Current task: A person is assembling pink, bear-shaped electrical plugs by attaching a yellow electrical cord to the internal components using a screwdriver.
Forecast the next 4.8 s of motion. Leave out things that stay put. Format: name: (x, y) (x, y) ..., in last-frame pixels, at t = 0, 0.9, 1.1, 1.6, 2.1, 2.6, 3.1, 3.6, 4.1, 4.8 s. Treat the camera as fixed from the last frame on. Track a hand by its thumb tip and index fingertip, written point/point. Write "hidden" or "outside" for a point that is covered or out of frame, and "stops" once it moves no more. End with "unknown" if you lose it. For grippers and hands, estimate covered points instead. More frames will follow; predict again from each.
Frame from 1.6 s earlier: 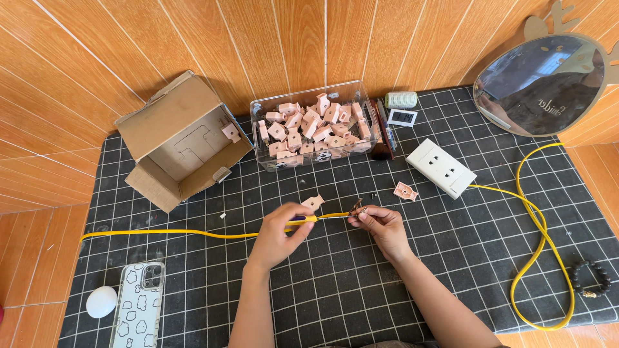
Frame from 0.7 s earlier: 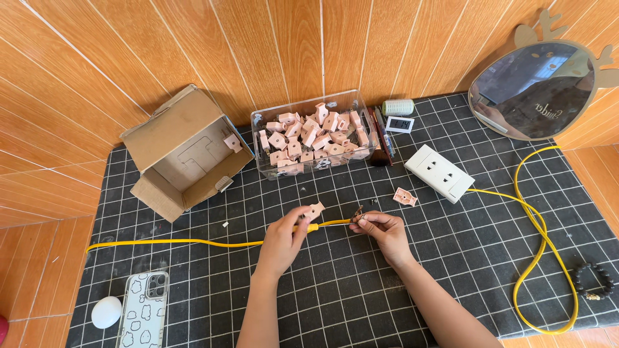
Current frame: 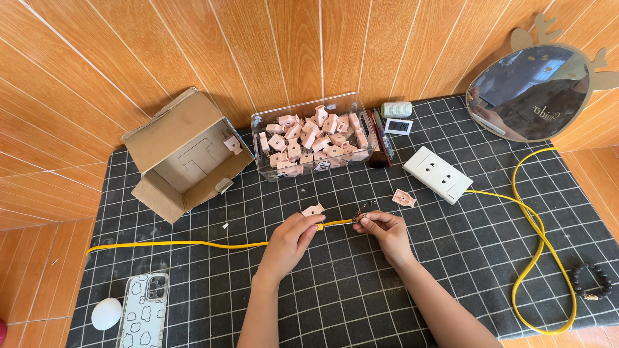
yellow electrical cord with metal prongs: (224, 246) (225, 243) (225, 243) (225, 251) (225, 253) (225, 256) (225, 256) (225, 256) (230, 260) (233, 263)
yellow-handled screwdriver: (319, 226) (276, 209) stops
pink plug shell half: (403, 198) (403, 198) (403, 198) (403, 198) (403, 198) (403, 198) (396, 202) (386, 207) (382, 207) (366, 211)
left hand: (314, 227)/(323, 218) (274, 214)/(276, 206) (290, 210)/(290, 205) (333, 232)/(336, 225) (333, 230)/(336, 224) (333, 229)/(337, 225) (335, 231)/(338, 226) (338, 232)/(341, 228) (345, 234)/(348, 232) (341, 228)/(343, 232)
right hand: (363, 219)/(359, 217) (360, 222)/(359, 216) (358, 224)/(358, 216) (363, 221)/(364, 214) (371, 214)/(366, 210) (382, 207)/(380, 199) (395, 210)/(395, 193) (382, 213)/(386, 199) (378, 206)/(381, 195) (363, 218)/(359, 197)

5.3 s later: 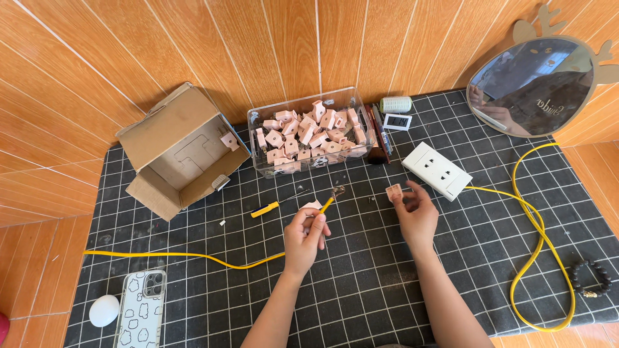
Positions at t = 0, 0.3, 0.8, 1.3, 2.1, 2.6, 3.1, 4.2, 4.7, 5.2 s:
yellow electrical cord with metal prongs: (227, 265) (222, 264) (220, 261) (225, 258) (231, 258) (231, 261) (231, 266) (232, 268) (231, 269) (229, 278)
pink plug shell half: (310, 207) (310, 207) (329, 201) (347, 194) (350, 198) (350, 199) (349, 202) (350, 204) (348, 204) (341, 210)
left hand: (322, 216)/(324, 218) (305, 209)/(308, 210) (310, 211)/(315, 212) (326, 219)/(331, 222) (332, 221)/(336, 226) (331, 222)/(337, 224) (329, 221)/(334, 224) (333, 224)/(337, 229) (335, 226)/(340, 231) (327, 213)/(326, 210)
right hand: (395, 196)/(408, 181) (395, 198)/(405, 179) (316, 221)/(310, 215) (361, 187)/(342, 178) (350, 205)/(342, 186) (350, 209)/(341, 186) (348, 211)/(341, 188) (351, 199)/(341, 193) (353, 199)/(341, 192) (344, 206)/(333, 197)

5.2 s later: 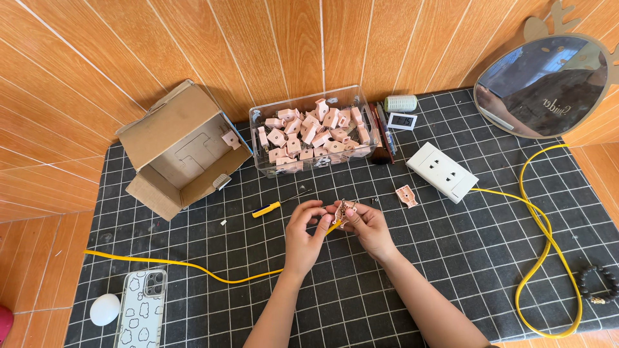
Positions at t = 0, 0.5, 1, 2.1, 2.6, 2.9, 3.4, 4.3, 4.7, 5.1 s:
yellow electrical cord with metal prongs: (228, 281) (225, 293) (222, 298) (223, 297) (222, 297) (221, 298) (219, 300) (226, 266) stops
pink plug shell half: (343, 213) (338, 220) (332, 234) (329, 246) (329, 247) (328, 247) (328, 237) (349, 206) stops
left hand: (329, 216)/(327, 212) (334, 218)/(336, 209) (331, 219)/(333, 220) (329, 227)/(331, 234) (329, 229)/(331, 237) (330, 227)/(331, 237) (326, 213)/(329, 223) (338, 217)/(341, 213) (339, 217)/(347, 215) (342, 219)/(348, 223)
right hand: (346, 208)/(335, 199) (338, 217)/(327, 208) (328, 223)/(318, 230) (323, 246)/(315, 247) (323, 250)/(317, 253) (323, 250)/(318, 254) (321, 234)/(313, 236) (351, 205)/(341, 199) (350, 205)/(340, 197) (353, 203)/(342, 201)

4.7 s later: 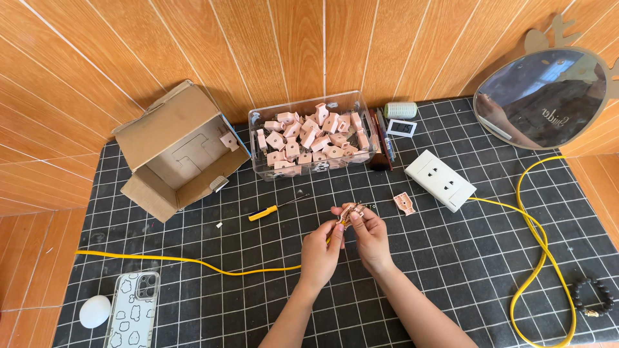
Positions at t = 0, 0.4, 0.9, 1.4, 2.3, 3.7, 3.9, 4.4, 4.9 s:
yellow electrical cord with metal prongs: (226, 273) (226, 271) (226, 277) (227, 283) (223, 294) (222, 296) (221, 298) stops
pink plug shell half: (350, 214) (351, 213) (346, 214) (346, 217) hidden (343, 226) (336, 234) (331, 229) hidden
pink plug shell half: (404, 203) (404, 203) (404, 203) (385, 210) (343, 225) (341, 233) (335, 240) (330, 234) (329, 234)
left hand: (339, 224)/(347, 223) (342, 227)/(348, 230) (404, 226)/(402, 222) (427, 230)/(432, 220) (341, 238)/(348, 227) (338, 248)/(336, 219) (337, 247)/(333, 224) (334, 237)/(333, 225) (332, 226)/(325, 244)
right hand: (351, 213)/(341, 204) (353, 211)/(342, 209) (357, 212)/(341, 205) (348, 213)/(339, 209) (337, 220)/(329, 213) (328, 241)/(343, 197) (323, 250)/(340, 200) (320, 247)/(330, 218) (318, 240)/(315, 241)

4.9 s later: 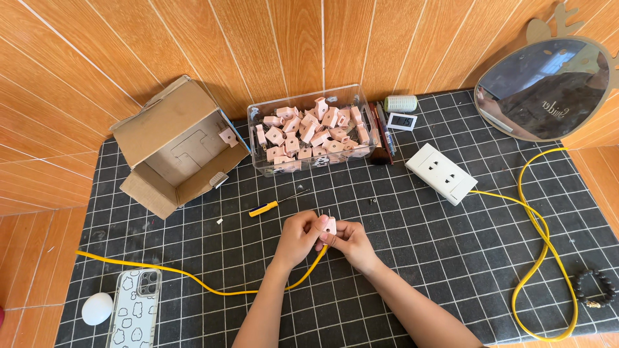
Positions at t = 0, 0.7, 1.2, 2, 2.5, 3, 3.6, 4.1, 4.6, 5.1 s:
yellow electrical cord with metal prongs: (224, 294) (224, 292) (250, 299) stops
pink plug shell half: (328, 226) (310, 224) (344, 223) stops
small metal screw: (370, 201) (370, 201) (370, 201) (365, 202) (362, 203) (347, 217) hidden hidden hidden hidden
left hand: (331, 218)/(324, 236) (310, 207)/(309, 230) (347, 207)/(337, 232) (352, 207)/(341, 229) (352, 205)/(342, 228) (353, 203)/(351, 229) (350, 202)/(350, 225) (351, 202)/(343, 227) (351, 205)/(339, 229) (352, 204)/(339, 230)
right hand: (317, 233)/(315, 234) (306, 266)/(298, 256) (358, 262)/(354, 265) (371, 204)/(371, 199) (362, 205)/(363, 201) (348, 220)/(346, 214) (346, 222)/(345, 219) (357, 208)/(355, 203) (377, 204)/(376, 200) (347, 213)/(346, 215)

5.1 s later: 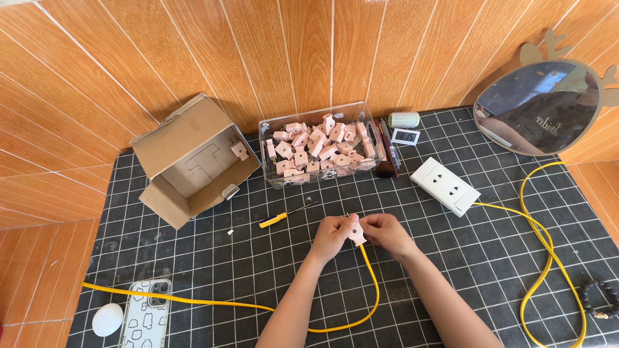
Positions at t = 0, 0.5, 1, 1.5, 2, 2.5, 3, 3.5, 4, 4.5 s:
yellow electrical cord with metal prongs: (261, 307) (262, 306) (262, 306) (262, 305) (262, 306) (284, 317) (278, 302) (265, 299) stops
yellow-handled screwdriver: (280, 217) (280, 217) (280, 217) (280, 217) (280, 217) (284, 213) (291, 204) (350, 229) (349, 225) (349, 223)
pink plug shell half: (356, 233) (355, 235) (355, 236) (355, 237) (357, 240) (375, 214) (388, 203) (387, 204) (384, 204) (381, 204)
left hand: (360, 215)/(347, 240) (361, 214)/(346, 240) (359, 217)/(344, 241) (362, 221)/(351, 246) (364, 226)/(352, 248) (295, 211)/(295, 207) (281, 203)/(288, 201) (351, 234)/(348, 226) (347, 228)/(347, 227) (349, 227)/(347, 224)
right hand: (354, 225)/(354, 226) (352, 231)/(350, 235) (360, 226)/(349, 233) (353, 241)/(350, 239) (352, 244)/(350, 241) (371, 219)/(370, 216) (381, 208)/(382, 207) (381, 211)/(384, 209) stops

